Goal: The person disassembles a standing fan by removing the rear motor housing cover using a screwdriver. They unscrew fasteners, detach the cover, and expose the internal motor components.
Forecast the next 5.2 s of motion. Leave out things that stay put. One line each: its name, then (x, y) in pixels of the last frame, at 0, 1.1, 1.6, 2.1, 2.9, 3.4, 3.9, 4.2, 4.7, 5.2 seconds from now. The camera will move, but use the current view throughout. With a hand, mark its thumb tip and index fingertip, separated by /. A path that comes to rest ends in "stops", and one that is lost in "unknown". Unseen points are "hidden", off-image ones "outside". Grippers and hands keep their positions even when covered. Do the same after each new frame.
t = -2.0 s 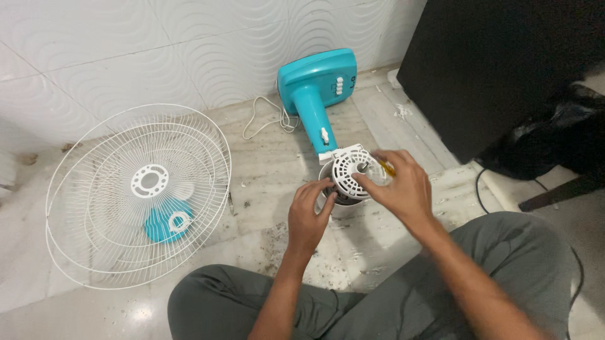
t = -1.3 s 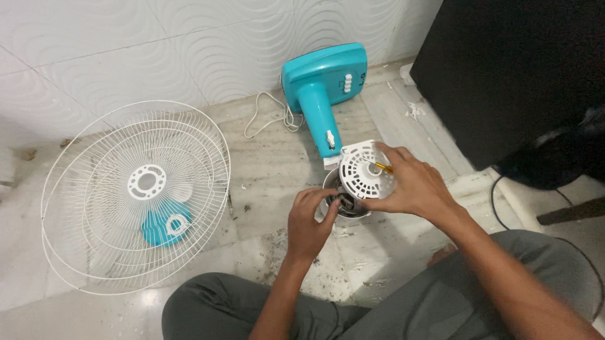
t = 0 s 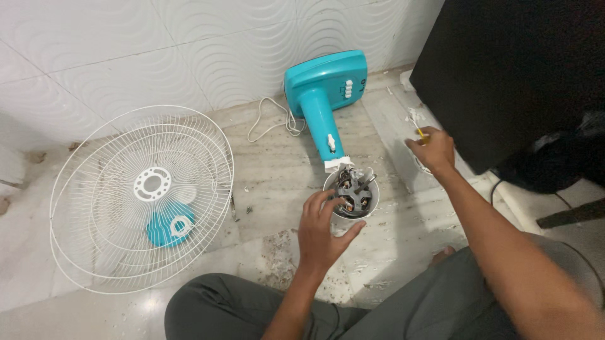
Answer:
teal fan body with motor: (323, 119) (348, 130) (345, 133) (368, 129) (368, 138) (364, 141) (384, 154) (387, 153) (388, 150) (392, 149)
yellow-handled screwdriver: (422, 136) (359, 150) (361, 153) (374, 153) (380, 150) (369, 158) (393, 164) (392, 171) (386, 156) (361, 159)
white wing-knob bolt: (332, 144) (344, 153) (342, 159) (350, 153) (346, 157) (325, 159) (350, 164) stops
left hand: (363, 223)/(342, 202) (345, 238)/(319, 185) (372, 237)/(328, 193) (343, 226)/(305, 181) (339, 217)/(280, 185) (297, 208)/(248, 178) (316, 206)/(273, 172) (318, 207)/(268, 173) (340, 214)/(329, 205) (350, 217)/(347, 213)
right hand: (407, 145)/(418, 136) (349, 148)/(343, 159) (347, 152)/(344, 161) (356, 151)/(356, 162) (371, 135)/(366, 148) (359, 143)/(353, 152) (387, 152)/(377, 161) (384, 159)/(382, 165) (373, 162)/(375, 156) (339, 168)/(364, 166)

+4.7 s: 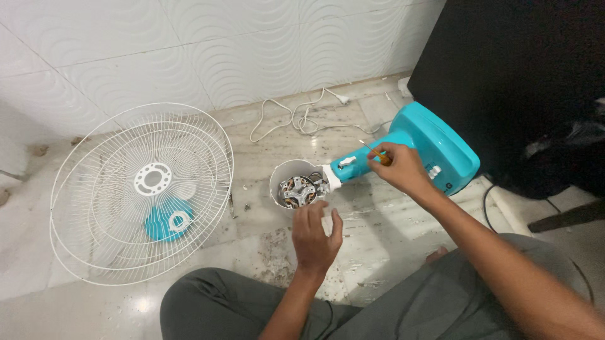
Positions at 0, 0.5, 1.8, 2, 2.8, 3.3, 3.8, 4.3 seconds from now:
yellow-handled screwdriver: (380, 156) (356, 158) (348, 161) (347, 162) (351, 158) (344, 219) (357, 234) (357, 234)
left hand: (335, 211)/(324, 202) (345, 216)/(341, 212) (346, 218)/(337, 211) (346, 218)/(338, 211) (310, 190)/(304, 175) (308, 190)/(307, 182) stops
right hand: (369, 162)/(370, 157) (335, 167)/(359, 166) (340, 169)/(357, 162) (341, 169)/(358, 159) (340, 169)/(352, 156) (351, 222)/(346, 216) (352, 167)/(363, 154) (344, 170)/(349, 160)

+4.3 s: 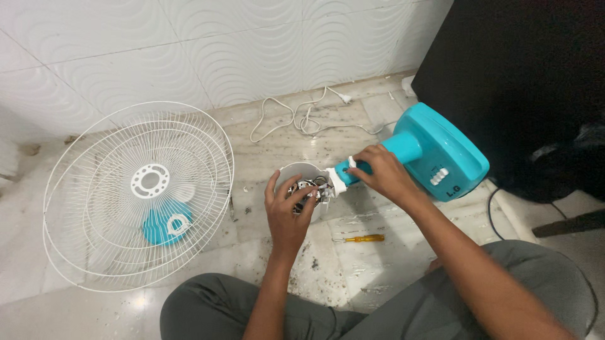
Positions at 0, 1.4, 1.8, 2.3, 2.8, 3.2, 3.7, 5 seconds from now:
right hand: (350, 173)/(354, 161) (345, 179)/(363, 153) (359, 168)/(353, 160) (350, 165)/(364, 152) (363, 172)/(350, 165) (348, 166)/(363, 152) (355, 172)/(349, 158) (364, 171)/(350, 168)

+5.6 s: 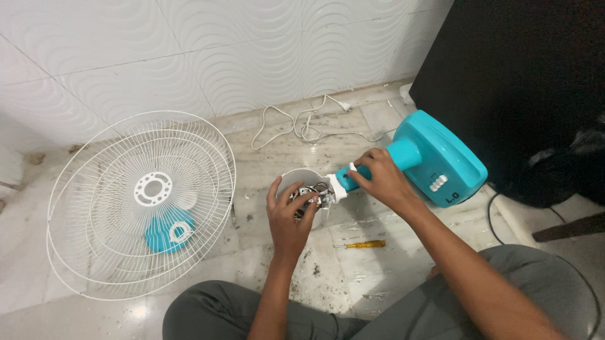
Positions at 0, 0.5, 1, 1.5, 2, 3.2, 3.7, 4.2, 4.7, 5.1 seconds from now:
right hand: (350, 174)/(356, 166) (366, 178)/(353, 180) (352, 180)/(353, 163) (362, 177)/(349, 175) (358, 176)/(354, 164) (361, 174)/(350, 167) (347, 182)/(364, 167) (361, 173)/(349, 169) (347, 181)/(362, 162) (361, 175)/(350, 169)

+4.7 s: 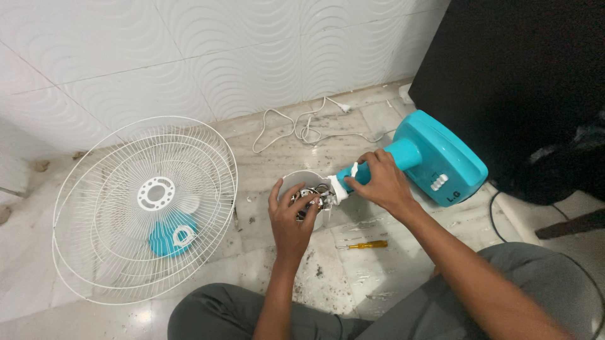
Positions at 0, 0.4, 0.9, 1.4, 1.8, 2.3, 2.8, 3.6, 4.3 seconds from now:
right hand: (348, 182)/(362, 163) (361, 176)/(351, 170) (347, 179)/(369, 161) (361, 176)/(348, 175) (359, 184)/(352, 152) (360, 179)/(354, 170) (344, 181)/(366, 158) (356, 171)/(363, 160) (355, 177)/(356, 169)

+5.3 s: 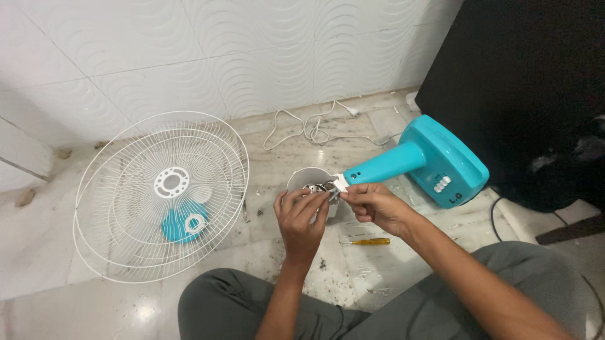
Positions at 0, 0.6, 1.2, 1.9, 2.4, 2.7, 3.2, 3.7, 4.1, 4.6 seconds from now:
white wing-knob bolt: (339, 184) (267, 182) (277, 203) stops
white wire fan grille: (162, 195) (162, 195) (162, 195) (149, 191) (136, 186) (134, 188) stops
left hand: (327, 203)/(326, 193) (262, 194)/(257, 189) (272, 203)/(265, 201) (240, 214)/(218, 218) (216, 210)/(194, 212) (217, 216)/(193, 221) (267, 215)/(257, 206) (250, 209)/(250, 206) (226, 207)/(223, 203) (272, 198)/(259, 193)
right hand: (344, 194)/(347, 199) (349, 187)/(339, 193) (349, 185)/(338, 191) (357, 183)/(345, 190) (364, 180)/(351, 185) (366, 179)/(352, 182) (365, 181)/(352, 185) (363, 180)/(351, 186) stops

